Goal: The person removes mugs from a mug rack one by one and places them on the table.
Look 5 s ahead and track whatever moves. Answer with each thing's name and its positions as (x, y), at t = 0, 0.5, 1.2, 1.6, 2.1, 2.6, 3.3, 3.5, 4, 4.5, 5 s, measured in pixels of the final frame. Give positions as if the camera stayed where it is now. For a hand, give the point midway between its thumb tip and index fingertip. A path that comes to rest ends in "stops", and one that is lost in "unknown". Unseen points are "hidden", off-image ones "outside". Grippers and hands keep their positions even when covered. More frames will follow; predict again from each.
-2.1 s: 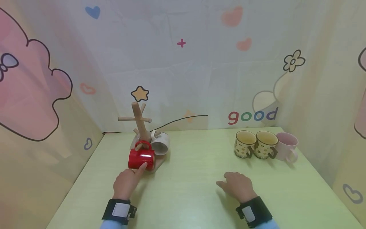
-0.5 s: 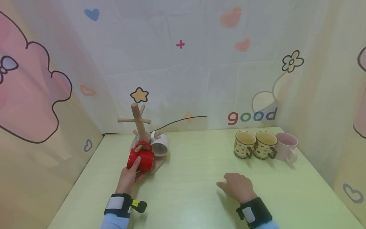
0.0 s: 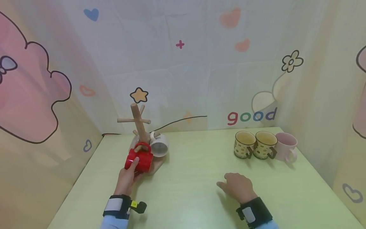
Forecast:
red mug: (140, 160) (136, 161) (132, 163) (130, 164) (135, 159) (151, 157) (169, 159) (175, 161) (190, 166) (200, 173) (203, 175)
left hand: (140, 157) (138, 157) (134, 160) (131, 160) (137, 155) (153, 152) (172, 154) (178, 156) (192, 162) (200, 168) (203, 171)
right hand: (222, 179) (222, 179) (222, 179) (221, 179) (222, 179) (222, 179) (221, 177) (221, 177) (216, 178) (211, 181) (211, 181)

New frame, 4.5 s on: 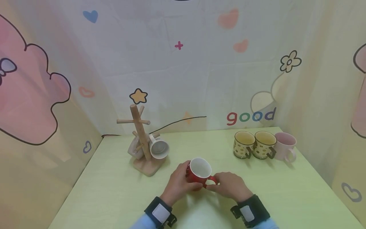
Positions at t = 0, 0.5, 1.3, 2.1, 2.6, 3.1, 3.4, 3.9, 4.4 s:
red mug: (200, 173) (202, 175) (202, 177) (211, 175) (221, 172) (226, 168) (229, 165) (228, 161) (225, 152)
left hand: (200, 168) (203, 171) (203, 172) (186, 173) (181, 180) stops
right hand: (211, 182) (211, 182) (211, 182) (220, 178) (229, 176) (234, 172) (235, 171) (235, 167) (230, 156)

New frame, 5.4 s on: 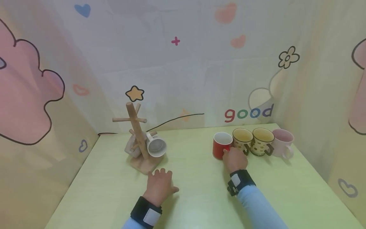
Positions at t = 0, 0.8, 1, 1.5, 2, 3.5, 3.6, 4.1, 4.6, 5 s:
left hand: (176, 180) (176, 181) (176, 180) (173, 178) (172, 178) (155, 169) (152, 167) (142, 161) (141, 154) (141, 151)
right hand: (226, 151) (226, 151) (226, 151) (225, 153) (226, 158) (220, 175) (220, 175) stops

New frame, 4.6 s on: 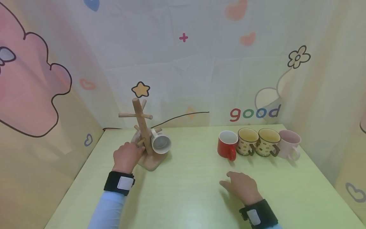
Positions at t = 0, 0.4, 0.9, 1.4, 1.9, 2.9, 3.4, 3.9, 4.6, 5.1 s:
gray-beige mug: (137, 140) (137, 140) (137, 140) (137, 140) (137, 140) (141, 143) (142, 143) (141, 144) (142, 146) (144, 149)
left hand: (146, 150) (146, 147) (146, 147) (156, 146) (156, 144) (144, 131) (145, 130) (145, 131) (143, 134) (143, 136)

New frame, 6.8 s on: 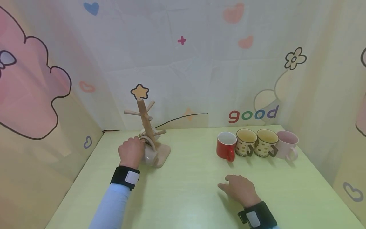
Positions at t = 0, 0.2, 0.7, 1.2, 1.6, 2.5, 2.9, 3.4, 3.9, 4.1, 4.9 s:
gray-beige mug: (148, 154) (148, 153) (143, 153) (143, 153) (143, 153) (142, 153) (142, 153) (142, 153) (139, 153) (137, 153) (126, 153)
left hand: (146, 142) (146, 142) (140, 146) (138, 154) (140, 155) (144, 151) (144, 149) (143, 148) (140, 149) (138, 149) (127, 150)

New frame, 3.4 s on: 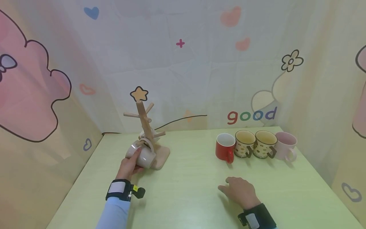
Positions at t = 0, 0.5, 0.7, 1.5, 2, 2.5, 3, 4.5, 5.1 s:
gray-beige mug: (141, 155) (138, 155) (136, 155) (125, 155) (128, 152) (142, 147) (166, 150) (200, 169) (201, 168)
left hand: (143, 150) (140, 151) (138, 151) (126, 152) (129, 146) (144, 144) (168, 147) (197, 166) (198, 165)
right hand: (223, 183) (223, 183) (223, 183) (222, 183) (222, 183) (222, 183) (221, 181) (208, 179) (207, 177)

